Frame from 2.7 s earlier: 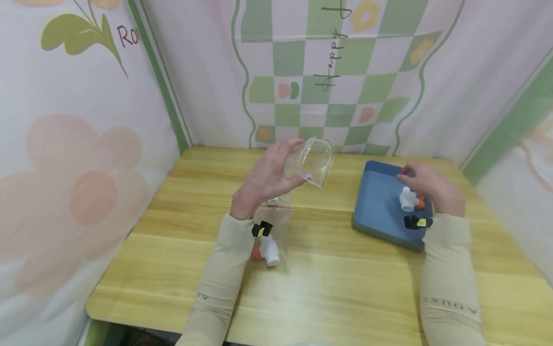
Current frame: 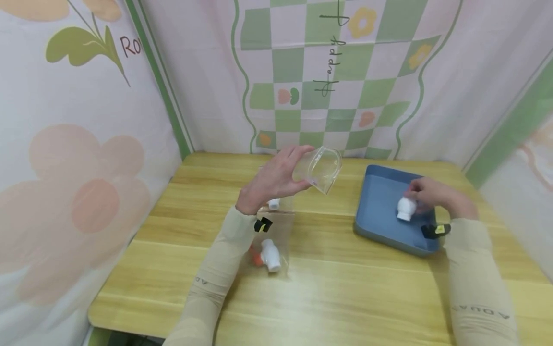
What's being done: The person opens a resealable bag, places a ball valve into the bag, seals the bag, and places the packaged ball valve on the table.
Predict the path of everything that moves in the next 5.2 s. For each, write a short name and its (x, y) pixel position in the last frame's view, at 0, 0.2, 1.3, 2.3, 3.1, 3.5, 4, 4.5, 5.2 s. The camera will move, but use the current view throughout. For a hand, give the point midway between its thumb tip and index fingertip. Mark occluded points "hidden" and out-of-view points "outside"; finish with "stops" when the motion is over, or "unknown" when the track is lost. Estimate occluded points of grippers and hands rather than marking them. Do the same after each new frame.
clear resealable plastic bag: (319, 170) (318, 169) (319, 169) (328, 179) (325, 189) (326, 192) (325, 193) (326, 194) (329, 189)
white ball valve with orange handle: (407, 208) (402, 201) (387, 165) (371, 159) (342, 169) (334, 176) (330, 180) (329, 181) (328, 172)
left hand: (326, 167) (325, 167) (325, 168) (336, 176) (343, 177) (347, 180) (347, 181) (347, 182) (345, 175)
right hand: (417, 197) (414, 191) (404, 157) (395, 157) (366, 168) (357, 173) (350, 181) stops

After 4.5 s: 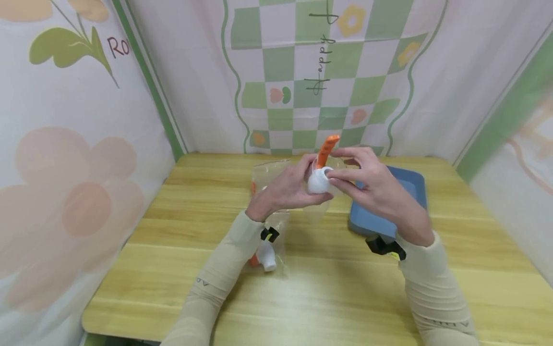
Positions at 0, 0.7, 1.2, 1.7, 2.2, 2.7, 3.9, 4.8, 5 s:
clear resealable plastic bag: (318, 191) (320, 186) (326, 189) (327, 189) (331, 186) (331, 187) (313, 192) (318, 204) (319, 204)
white ball valve with orange handle: (321, 178) (320, 170) (321, 177) (321, 205) (330, 201) (331, 200) (298, 204) (306, 216) (307, 217)
left hand: (339, 179) (336, 172) (339, 167) (339, 168) (328, 164) (325, 170) (319, 169) (329, 184) (329, 184)
right hand: (342, 182) (343, 181) (346, 172) (347, 170) (357, 166) (363, 164) (353, 173) (335, 187) (335, 187)

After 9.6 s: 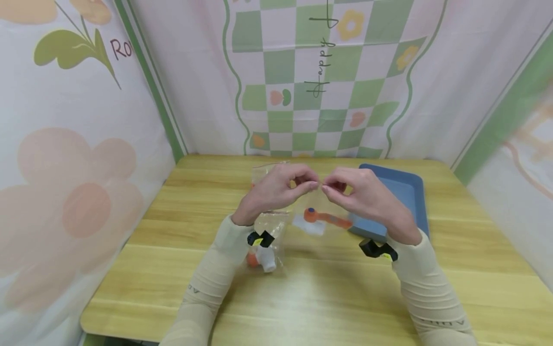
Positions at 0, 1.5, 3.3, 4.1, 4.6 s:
clear resealable plastic bag: (323, 210) (314, 207) (306, 201) (300, 196) (300, 195)
white ball valve with orange handle: (311, 222) (302, 219) (294, 211) (289, 206) (289, 205)
left hand: (330, 187) (323, 184) (308, 172) (301, 168) (298, 166)

